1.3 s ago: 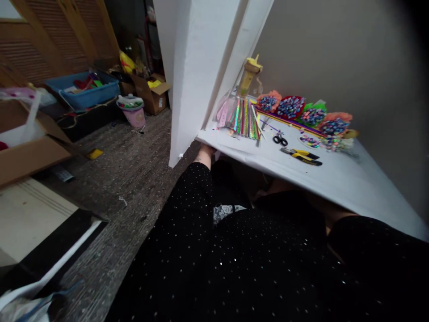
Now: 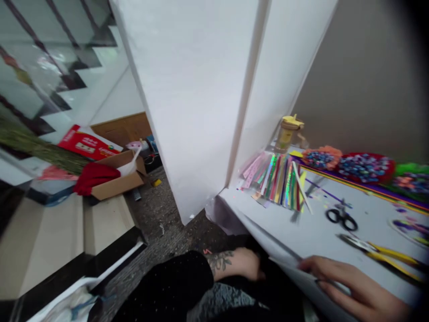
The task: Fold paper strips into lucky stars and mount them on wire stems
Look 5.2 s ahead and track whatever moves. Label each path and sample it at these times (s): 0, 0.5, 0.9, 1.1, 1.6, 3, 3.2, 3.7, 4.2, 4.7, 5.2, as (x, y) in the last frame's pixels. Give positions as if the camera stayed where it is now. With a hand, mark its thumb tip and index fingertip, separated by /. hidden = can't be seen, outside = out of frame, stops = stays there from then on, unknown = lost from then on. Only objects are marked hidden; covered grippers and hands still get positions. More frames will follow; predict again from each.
white and blue paper strip with folded end: hidden hidden hidden (421, 207) (407, 217) hidden (372, 197) (381, 203) (380, 207) (380, 204) (371, 204)
left hand: (271, 282)/(270, 276) (381, 249)/(369, 235) unknown

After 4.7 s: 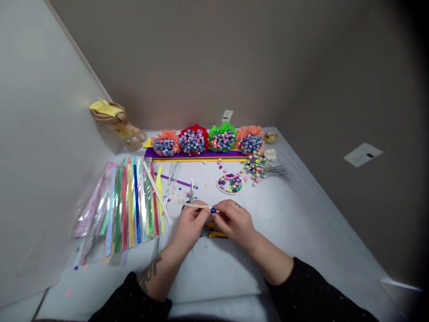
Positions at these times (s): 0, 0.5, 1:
right hand: (216, 214)/(213, 211) (216, 212)/(216, 214) (218, 215)/(220, 217)

